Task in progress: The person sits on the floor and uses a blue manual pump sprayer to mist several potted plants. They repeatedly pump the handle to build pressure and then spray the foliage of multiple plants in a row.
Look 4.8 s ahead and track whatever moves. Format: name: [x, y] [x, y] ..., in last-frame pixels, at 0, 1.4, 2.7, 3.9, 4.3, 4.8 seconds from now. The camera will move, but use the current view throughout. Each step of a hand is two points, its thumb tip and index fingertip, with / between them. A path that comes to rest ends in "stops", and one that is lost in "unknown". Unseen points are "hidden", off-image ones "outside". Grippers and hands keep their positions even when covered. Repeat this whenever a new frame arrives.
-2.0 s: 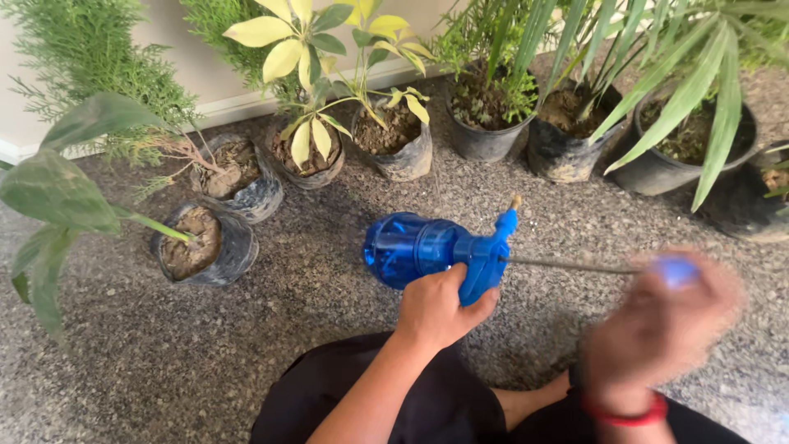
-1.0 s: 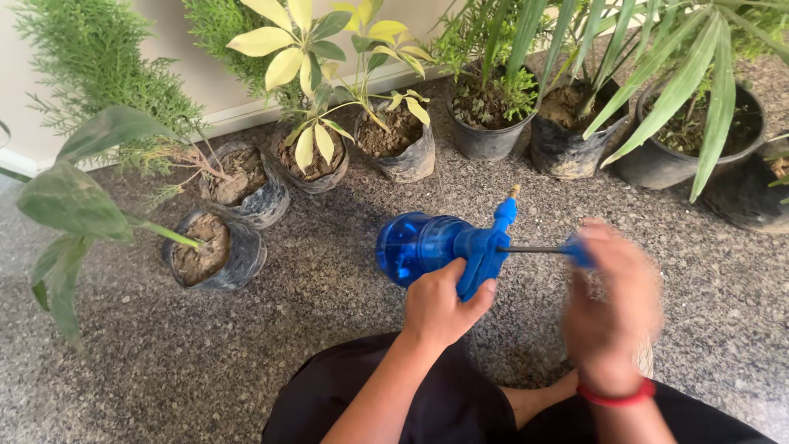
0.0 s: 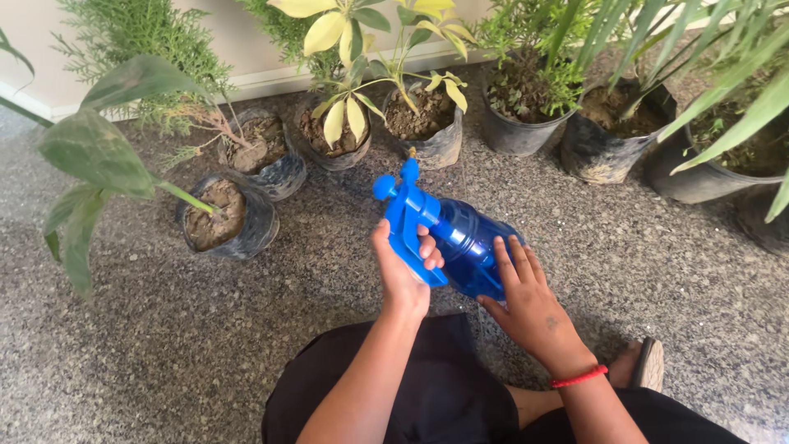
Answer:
left hand: [379, 221]/[420, 232] [394, 222]/[428, 231] [387, 212]/[428, 228] [399, 199]/[435, 213] [406, 201]/[438, 212] [414, 198]/[454, 224]
right hand: [480, 300]/[500, 235] [478, 296]/[505, 236] [480, 296]/[507, 237] [476, 300]/[504, 239] [476, 299]/[506, 238] [488, 287]/[519, 238]

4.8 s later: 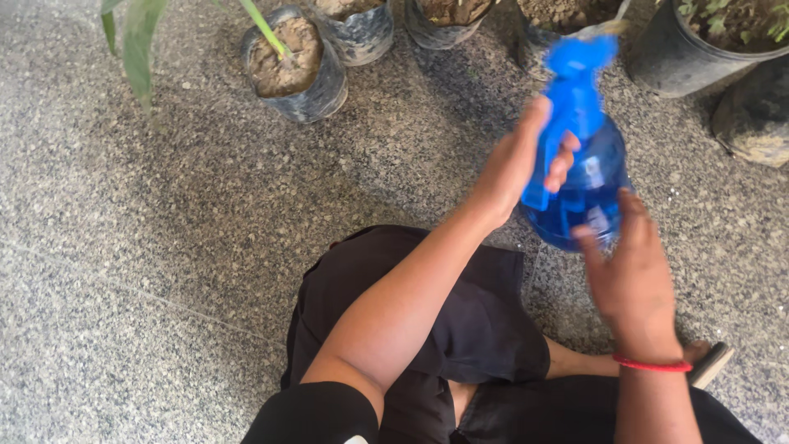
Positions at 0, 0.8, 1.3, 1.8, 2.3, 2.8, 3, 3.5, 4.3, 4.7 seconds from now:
blue pump sprayer bottle: [579, 148] [586, 180] [559, 169] [566, 173] [570, 171] [580, 171] [576, 168] [569, 171] [563, 175] [590, 188]
left hand: [539, 98]/[572, 145] [653, 258]/[590, 239] [637, 243]/[575, 224] [651, 253]/[585, 232] [648, 242]/[583, 226] [642, 236]/[590, 225] [638, 236]/[579, 222] [629, 241]/[572, 227] [634, 252]/[573, 234] [643, 252]/[592, 245]
right hand: [578, 231]/[642, 186] [669, 234]/[700, 217] [749, 262]/[786, 233] [774, 276]/outside [769, 267]/outside [786, 277]/outside [739, 241]/[728, 225] [740, 249]/[764, 227] [709, 238]/[736, 214] [660, 229]/[669, 204]

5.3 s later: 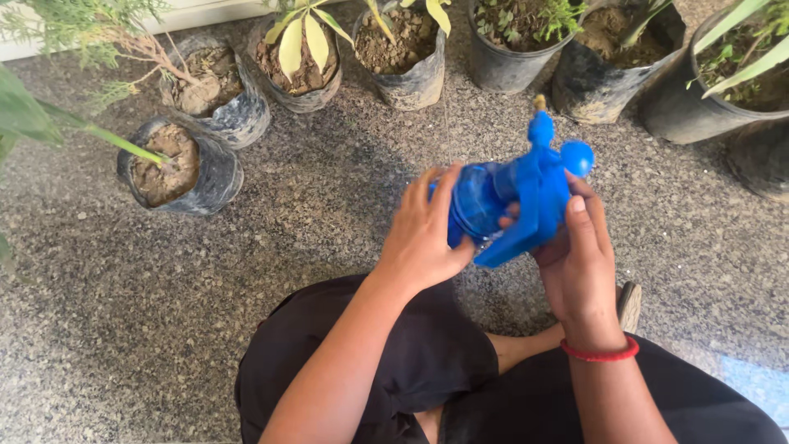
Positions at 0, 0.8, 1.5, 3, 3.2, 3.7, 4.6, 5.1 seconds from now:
blue pump sprayer bottle: [486, 201] [490, 200] [491, 198] [489, 199] [489, 198] [487, 198] [490, 217] [494, 222]
left hand: [471, 240]/[458, 165] [485, 248]/[462, 163] [483, 249]/[459, 164] [483, 248]/[459, 165] [484, 248]/[460, 164] [482, 249]/[460, 165] [483, 263]/[473, 175] [484, 268]/[482, 179]
right hand: [574, 201]/[552, 174] [575, 204]/[527, 183] [560, 213]/[528, 171] [546, 214]/[527, 174] [549, 212]/[527, 173] [549, 211]/[527, 174] [596, 206]/[604, 168] [611, 228]/[626, 204]

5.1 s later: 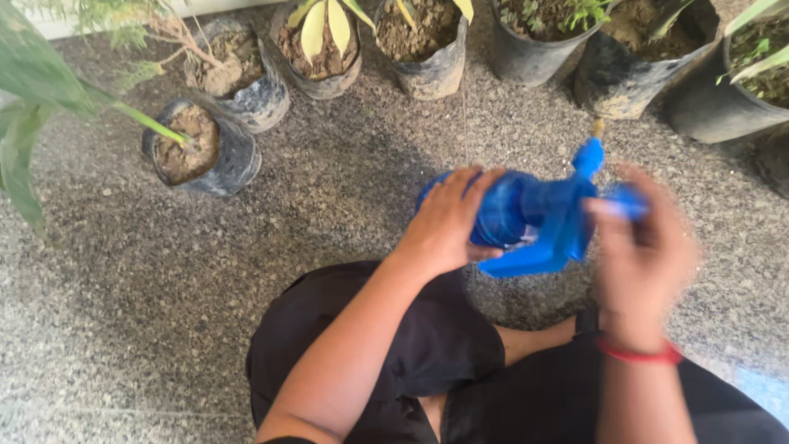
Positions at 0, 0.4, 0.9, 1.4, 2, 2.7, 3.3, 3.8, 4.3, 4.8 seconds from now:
blue pump sprayer bottle: [508, 211] [509, 215] [510, 213] [524, 211] [523, 206] [539, 217] [536, 212] [530, 212] [524, 213] [514, 214]
right hand: [629, 219]/[645, 195] [665, 226]/[682, 214] [700, 222]/[721, 184] [685, 197]/[743, 163] [599, 197]/[640, 159] [704, 199]/[754, 188] outside outside [774, 203]/outside [734, 212]/[743, 189]

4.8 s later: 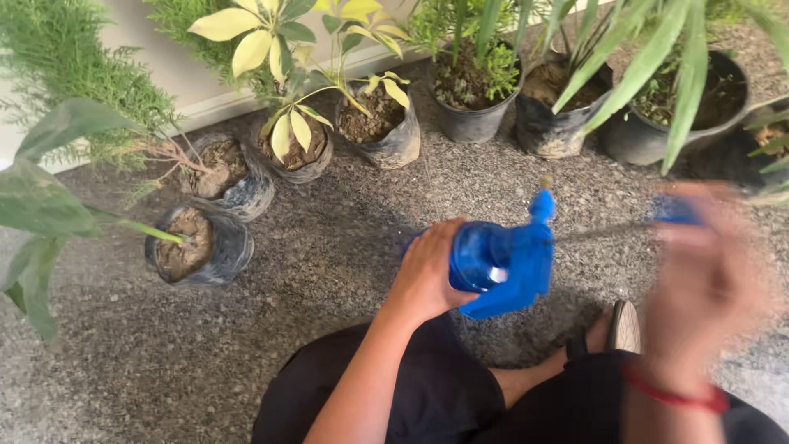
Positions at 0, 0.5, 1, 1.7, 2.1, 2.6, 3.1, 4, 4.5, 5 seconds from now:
right hand: [649, 232]/[647, 214] [646, 225]/[656, 204] [628, 226]/[631, 204] [740, 249]/[730, 225] [670, 241]/[675, 221] [629, 236]/[636, 218] [586, 231]/[590, 212] [616, 244]/[626, 226] [701, 254]/[692, 229] [520, 239]/[530, 219]

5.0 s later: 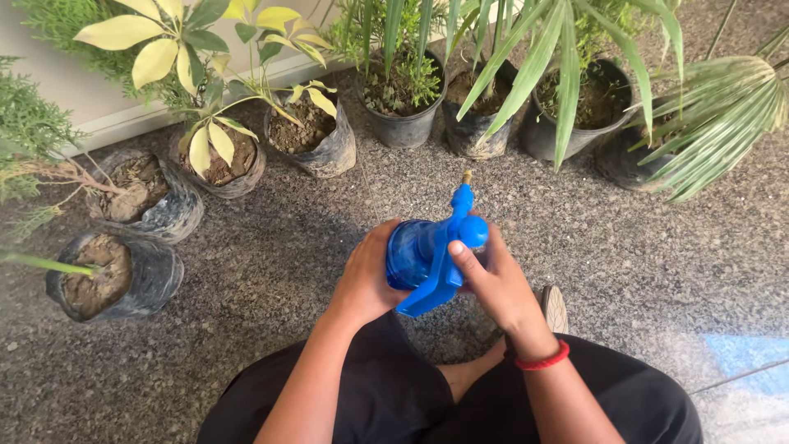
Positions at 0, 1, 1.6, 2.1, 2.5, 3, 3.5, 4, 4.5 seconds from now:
right hand: [455, 245]/[465, 225] [438, 249]/[439, 220] unknown

